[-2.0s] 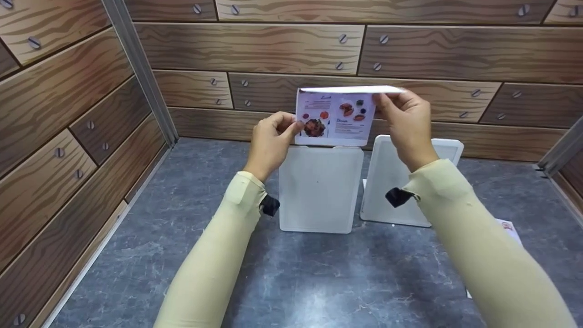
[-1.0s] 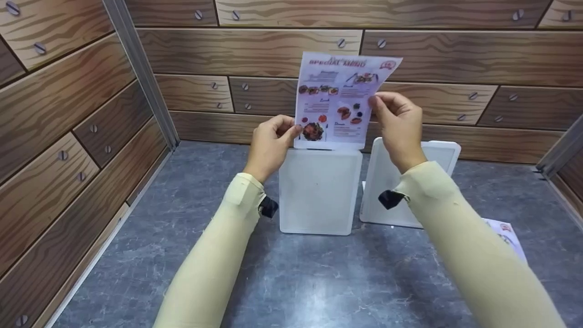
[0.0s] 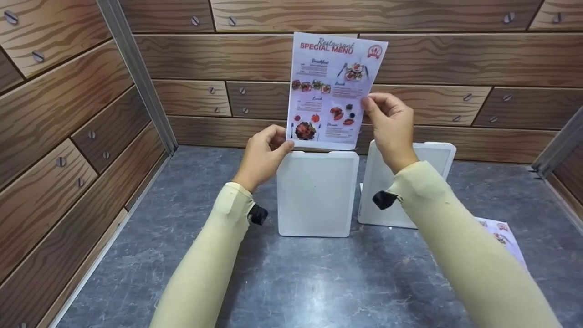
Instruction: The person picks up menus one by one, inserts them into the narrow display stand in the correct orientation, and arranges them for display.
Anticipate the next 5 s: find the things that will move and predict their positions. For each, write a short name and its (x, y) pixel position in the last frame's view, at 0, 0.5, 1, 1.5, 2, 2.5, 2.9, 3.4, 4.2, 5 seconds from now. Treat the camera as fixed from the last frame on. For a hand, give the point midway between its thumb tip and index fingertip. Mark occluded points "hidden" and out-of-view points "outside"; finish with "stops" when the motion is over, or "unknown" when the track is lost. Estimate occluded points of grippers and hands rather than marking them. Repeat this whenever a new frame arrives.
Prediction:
printed paper menu: (330, 95) (331, 96) (329, 96) (342, 95) (350, 100) (355, 96) (350, 100) (358, 99) (360, 97) (355, 106)
left hand: (301, 146) (299, 148) (304, 149) (311, 148) (316, 150) (321, 147) (320, 149) (323, 148) (321, 145) (318, 151)
right hand: (369, 105) (368, 111) (364, 97) (373, 94) (381, 103) (387, 95) (382, 103) (387, 98) (390, 100) (386, 108)

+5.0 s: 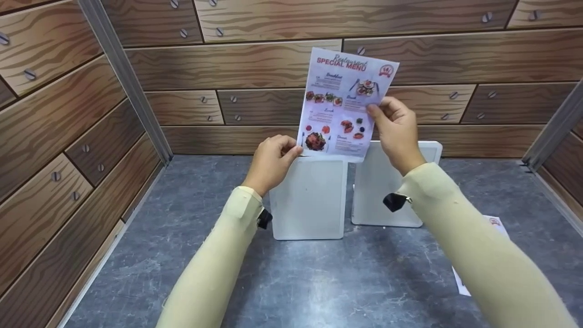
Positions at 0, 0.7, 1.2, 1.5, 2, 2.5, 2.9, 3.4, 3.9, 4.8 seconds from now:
printed paper menu: (343, 109) (328, 110) (318, 113) (314, 117) (310, 117) (312, 121) (310, 135) (308, 138) (309, 151) (309, 167)
left hand: (309, 155) (299, 158) (293, 148) (289, 151) (288, 150) (287, 144) (287, 153) (284, 148) stops
right hand: (372, 110) (359, 109) (350, 108) (345, 114) (343, 113) (347, 116) (344, 128) (345, 129) (346, 132) (342, 135)

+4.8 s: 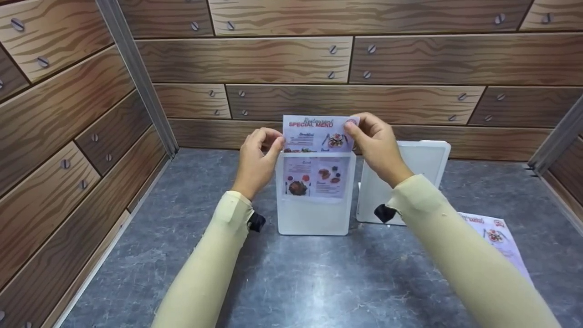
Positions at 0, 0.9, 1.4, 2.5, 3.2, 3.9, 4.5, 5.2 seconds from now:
printed paper menu: (317, 162) (312, 172) (313, 177) (314, 188) (315, 192) (315, 193) (314, 193) (305, 191)
left hand: (291, 144) (289, 149) (290, 148) (294, 154) (296, 160) (287, 179) (295, 197) (289, 198)
right hand: (351, 132) (344, 136) (344, 139) (345, 152) (353, 158) (396, 179) (426, 189) (429, 190)

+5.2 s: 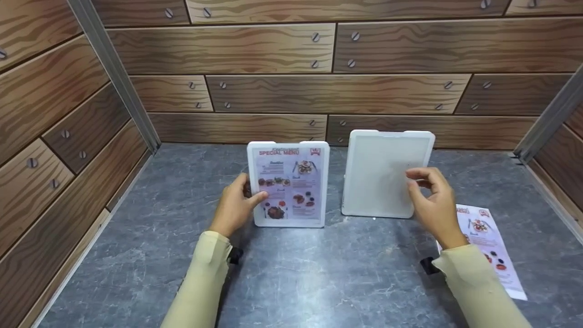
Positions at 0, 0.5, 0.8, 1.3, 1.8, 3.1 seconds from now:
printed paper menu: (290, 185) (271, 178) stops
white display stand: (289, 185) (270, 178) stops
white display stand: (385, 174) (385, 174) (385, 174) (385, 174) (390, 174) (373, 182)
left hand: (272, 193) (256, 185) (253, 184) (297, 179) (354, 194) (347, 201)
right hand: (413, 182) (417, 182) (423, 181) (437, 178) (428, 180) (413, 187)

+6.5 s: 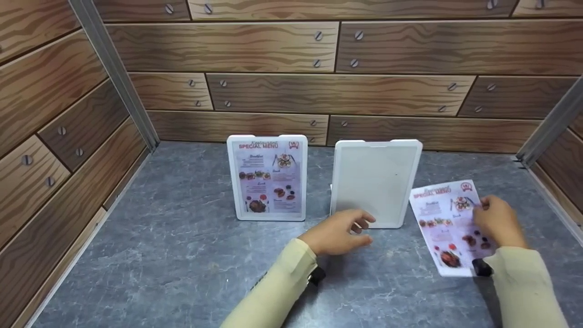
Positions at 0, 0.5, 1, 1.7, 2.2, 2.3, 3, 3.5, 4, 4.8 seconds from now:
printed paper menu: hidden (459, 208) (462, 199) (464, 190) (461, 187) (458, 187) (417, 189) (392, 197) (374, 197) (360, 199)
left hand: (379, 233) (377, 226) (376, 221) (374, 216) (372, 212) (372, 212) (370, 209) (366, 206) (365, 197) (355, 189)

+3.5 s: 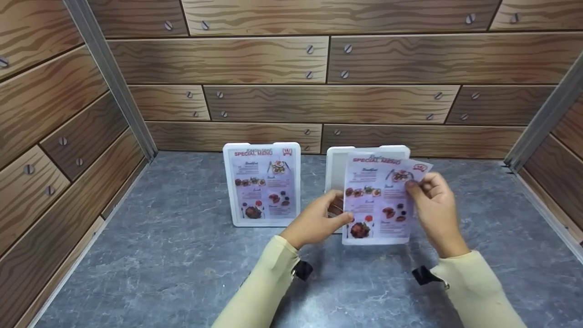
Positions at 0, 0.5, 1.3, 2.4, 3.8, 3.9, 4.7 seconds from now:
printed paper menu: (381, 200) (364, 200) (351, 202) (342, 193) (355, 180) (356, 178) (375, 171)
left hand: (358, 210) (357, 202) (347, 194) (336, 186) (340, 194) (338, 195) (345, 217)
right hand: (413, 186) (397, 191) (386, 197) (376, 193) (384, 186) (386, 185) (405, 174)

